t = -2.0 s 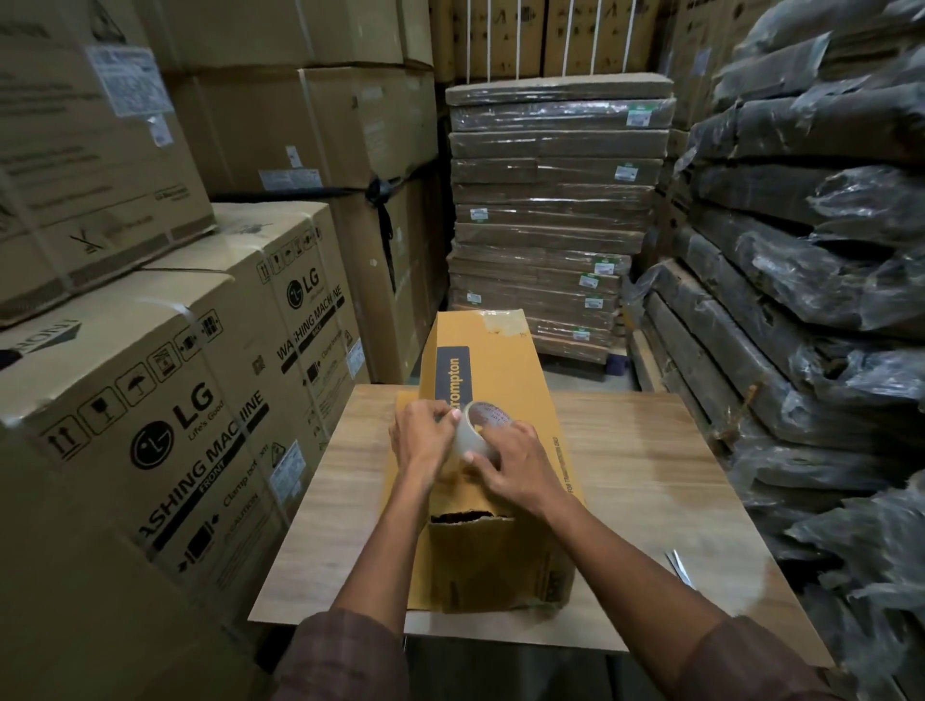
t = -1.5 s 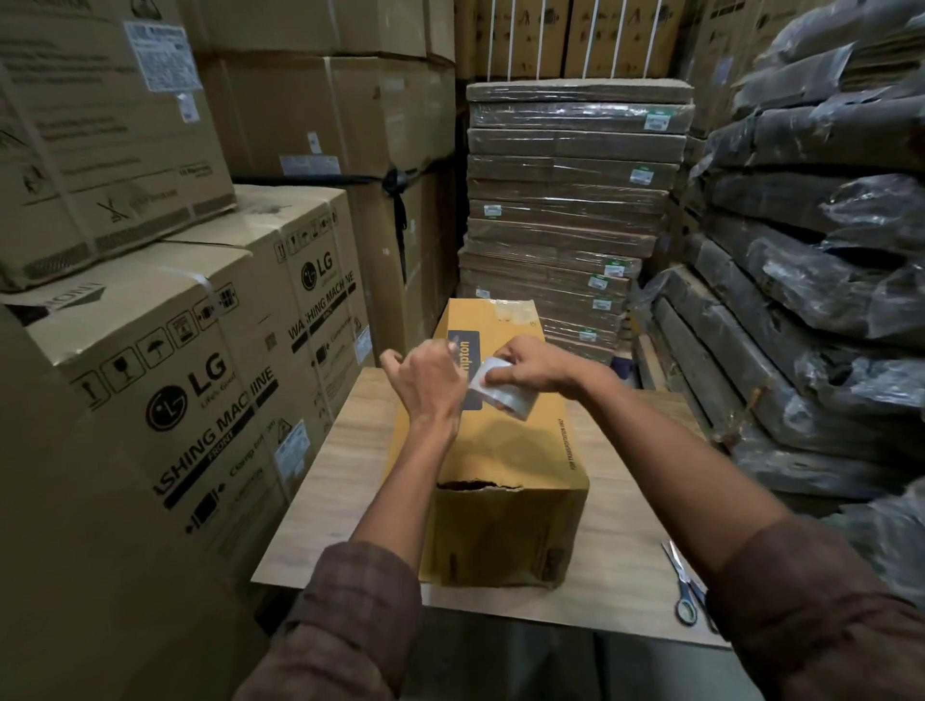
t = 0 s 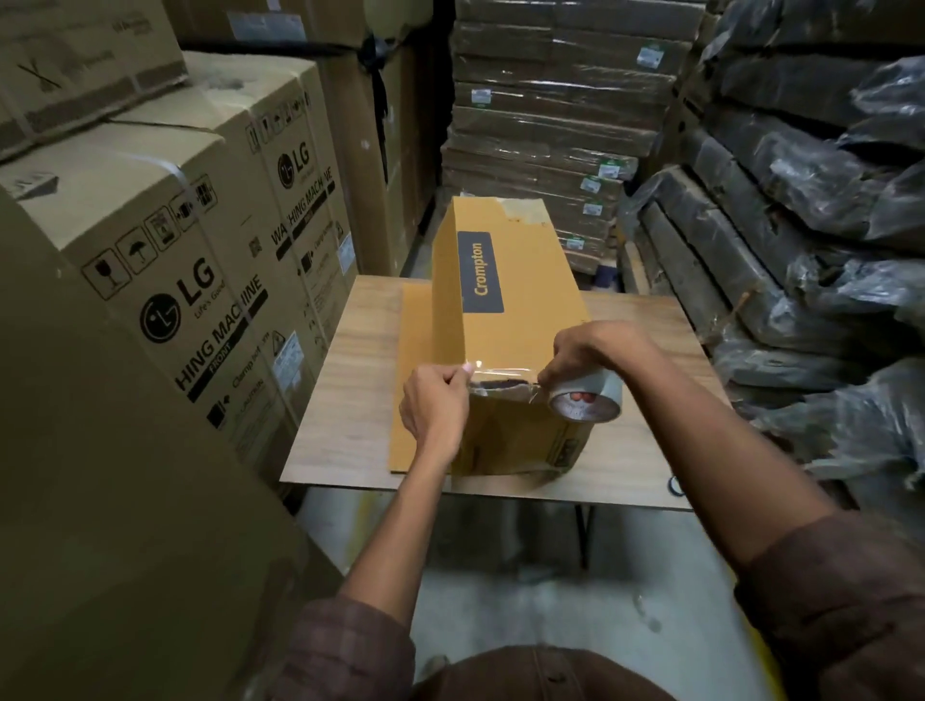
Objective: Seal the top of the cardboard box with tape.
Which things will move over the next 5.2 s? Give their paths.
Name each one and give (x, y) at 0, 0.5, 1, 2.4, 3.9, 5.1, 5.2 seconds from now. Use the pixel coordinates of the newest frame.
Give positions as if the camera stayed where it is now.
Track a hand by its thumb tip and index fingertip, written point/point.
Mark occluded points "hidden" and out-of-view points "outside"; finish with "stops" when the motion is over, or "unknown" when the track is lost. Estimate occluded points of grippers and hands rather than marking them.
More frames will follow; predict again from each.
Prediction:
roll of clear tape: (585, 395) (591, 385) (598, 383) (652, 559) (650, 590) stops
blue-handled scissors: (675, 484) (675, 484) (675, 484) (675, 484) (675, 484) (694, 498) (703, 519)
left hand: (469, 362)/(471, 389) (473, 369)/(473, 406) (480, 350)/(485, 382) (632, 482)/(627, 485) (663, 550)/(656, 563) (656, 553)/(631, 574) (655, 550)/(633, 572)
right hand: (536, 385)/(568, 375) (542, 377)/(569, 362) (549, 372)/(586, 371) (648, 555)/(647, 567) (644, 550)/(633, 562) (711, 524)/(715, 509) (733, 542)/(725, 529)

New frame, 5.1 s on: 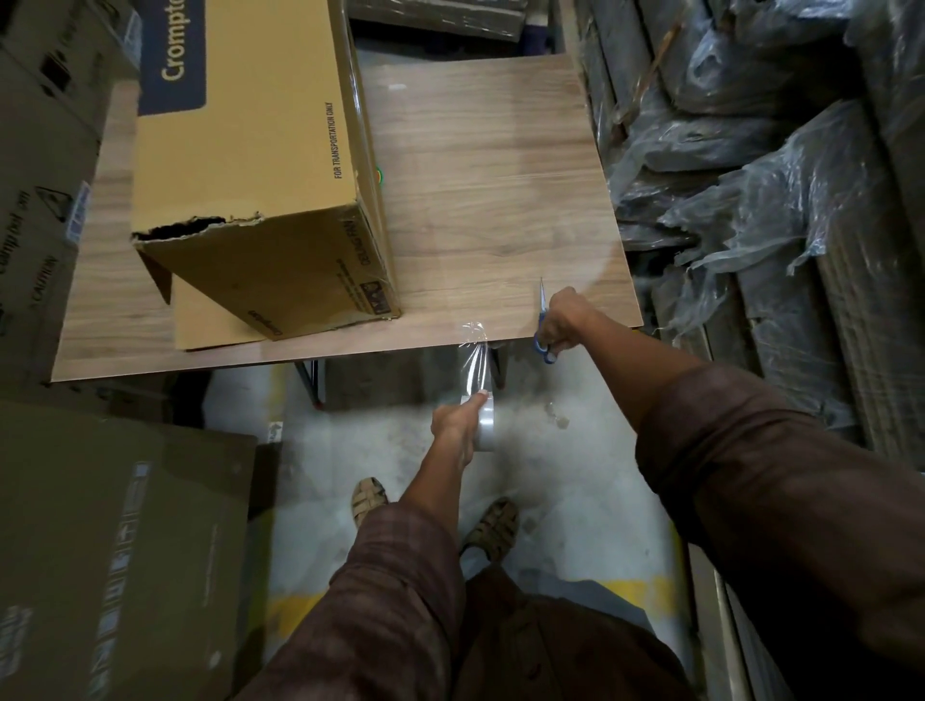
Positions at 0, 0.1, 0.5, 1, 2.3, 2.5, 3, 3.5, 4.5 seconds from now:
roll of clear tape: (480, 421) (481, 420) (488, 421) (482, 423) (488, 431) (485, 447) (551, 398) (526, 338) (503, 288)
blue-handled scissors: (543, 324) (551, 345) (562, 385) (529, 385) (527, 393) (543, 395) (581, 289) (552, 291) hidden
left hand: (490, 390)/(472, 411) (487, 388)/(472, 410) (481, 398)/(483, 415) (480, 395)/(478, 415) (484, 403)/(480, 419) (486, 414)/(480, 428) (573, 391)/(560, 398) (550, 330)/(540, 328) (516, 272)/(520, 283)
right hand: (549, 351)/(556, 334) (570, 367)/(567, 353) (593, 395)/(559, 389) (535, 393)/(531, 396) (536, 402)/(529, 399) (543, 409)/(548, 406) (590, 311)/(597, 288) (561, 278)/(562, 291) (524, 232)/(516, 254)

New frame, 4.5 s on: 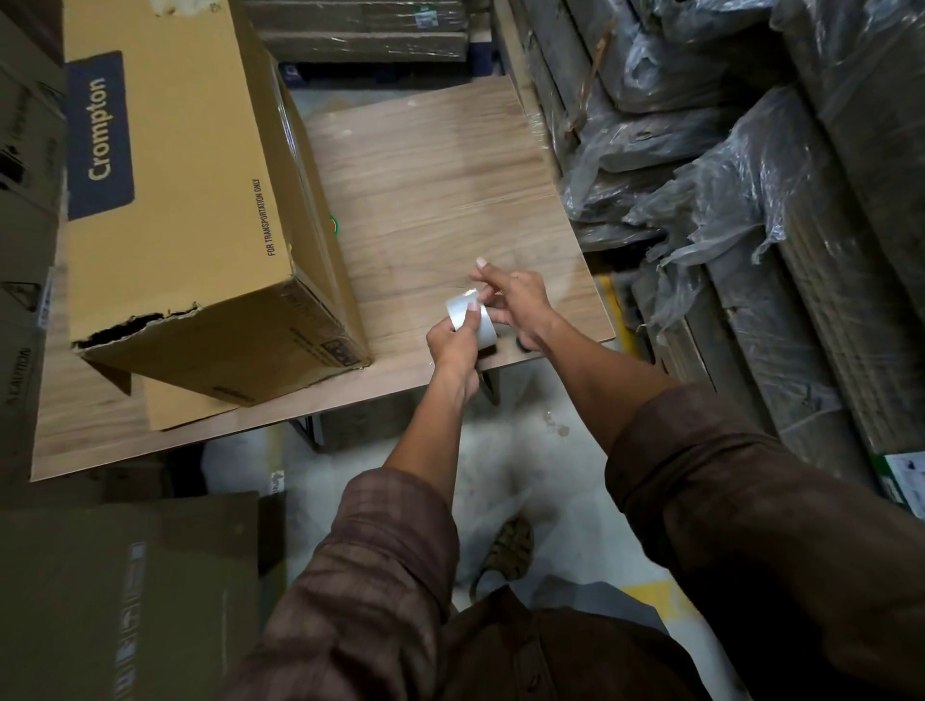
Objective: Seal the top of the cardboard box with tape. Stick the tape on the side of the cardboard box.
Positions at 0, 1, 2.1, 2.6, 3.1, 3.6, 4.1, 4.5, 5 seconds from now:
roll of clear tape: (471, 319) (463, 300) stops
cut strip of clear tape: (445, 388) (445, 388) (404, 376) (128, 336) (85, 338) (104, 327) (101, 329) (106, 338) (108, 336)
left hand: (477, 306)/(484, 315) (389, 369)/(404, 385) (383, 386)/(391, 380) (76, 332)/(90, 332) (42, 324)/(33, 339) (66, 314)/(48, 333) (78, 323)/(59, 334) (84, 322)/(67, 338) (81, 316)/(36, 328)
right hand: (477, 267)/(475, 288) (464, 328)/(490, 346) unknown

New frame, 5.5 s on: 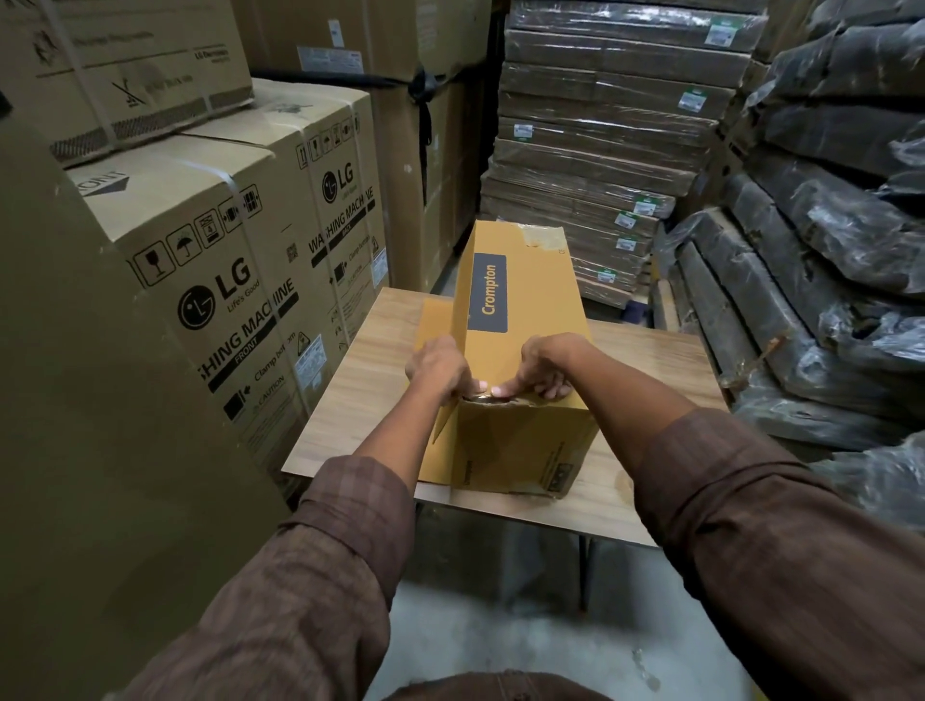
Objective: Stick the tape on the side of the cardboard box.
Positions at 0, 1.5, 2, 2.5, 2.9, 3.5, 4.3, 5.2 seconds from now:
left hand: (481, 387)/(457, 377) (453, 377)/(452, 383) (484, 393)/(460, 378) (496, 407)/(472, 351) (480, 420)/(472, 349) (481, 417)/(473, 349) (484, 413)/(473, 352) (508, 415)/(470, 352)
right hand: (495, 395)/(532, 388) (525, 399)/(544, 382) (531, 401)/(544, 390) (535, 422)/(536, 379) (528, 413)/(530, 376) (532, 401)/(537, 396) (511, 405)/(541, 396) (506, 411)/(531, 383)

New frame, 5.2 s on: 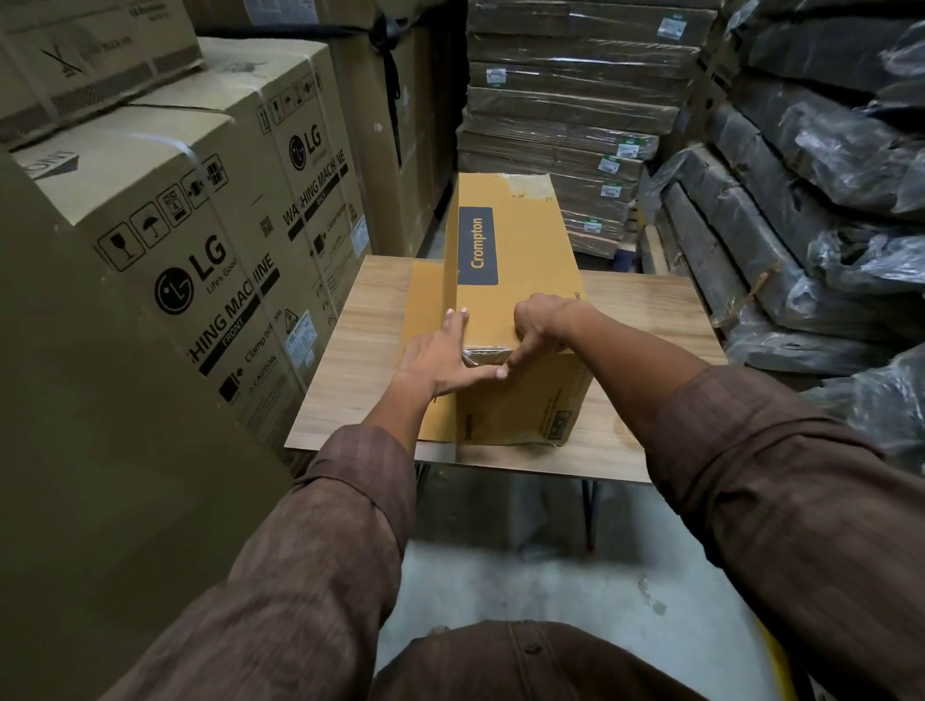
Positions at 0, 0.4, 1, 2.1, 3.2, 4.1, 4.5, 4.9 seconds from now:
left hand: (504, 369)/(461, 310) (485, 352)/(464, 309) (482, 341)/(465, 305) (514, 360)/(463, 319) (499, 342)/(466, 327) (489, 350)/(472, 324) (480, 322)/(468, 322) (551, 323)/(498, 306)
right hand: (503, 365)/(525, 336) (503, 367)/(525, 338) (502, 369)/(529, 338) (515, 366)/(525, 335) (494, 342)/(525, 343) (535, 344)/(561, 317) (547, 332)/(593, 294) (552, 336)/(586, 300)

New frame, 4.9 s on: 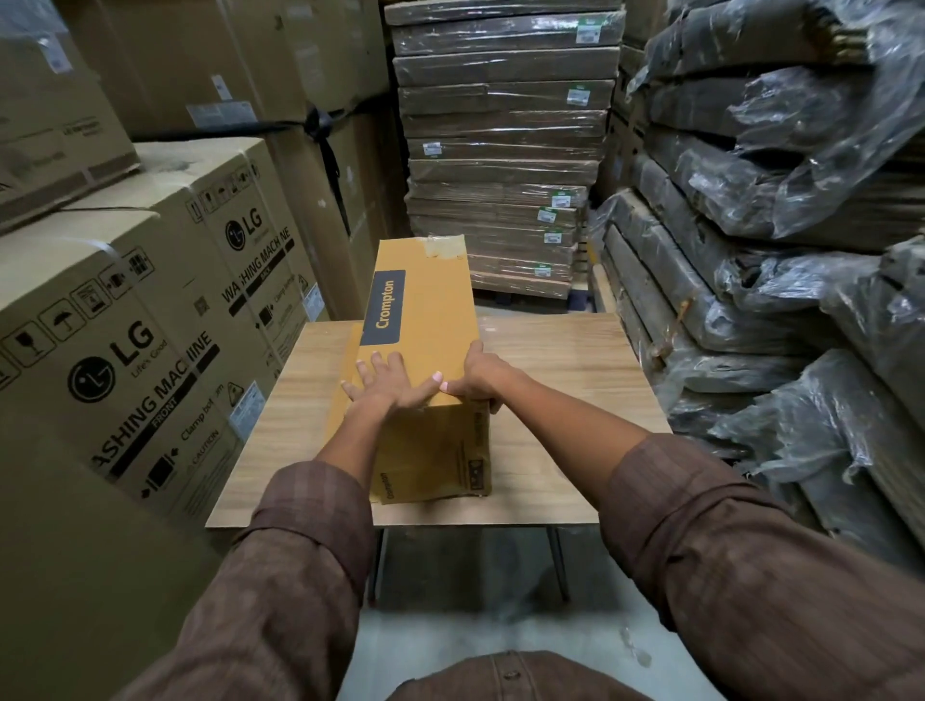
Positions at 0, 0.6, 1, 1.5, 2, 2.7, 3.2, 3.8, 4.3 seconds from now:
yellow Crompton cardboard box: (422, 361) (415, 361) (403, 363) (359, 365) (338, 368) (328, 371) (347, 342) (387, 365) (390, 362)
left hand: (441, 375)/(397, 363) (400, 393)/(387, 367) (414, 368)/(382, 350) (393, 409)/(381, 356) (264, 408)/(305, 349) (413, 369)/(405, 337) (383, 344)/(396, 325) (359, 373)/(378, 377) (411, 358)/(384, 360)
right hand: (440, 388)/(477, 350) (441, 389)/(479, 341) (429, 397)/(475, 363) (432, 372)/(433, 363) (386, 401)/(358, 349) (429, 390)/(423, 337) (406, 377)/(388, 344) (478, 362)/(487, 356) (485, 355)/(507, 356)

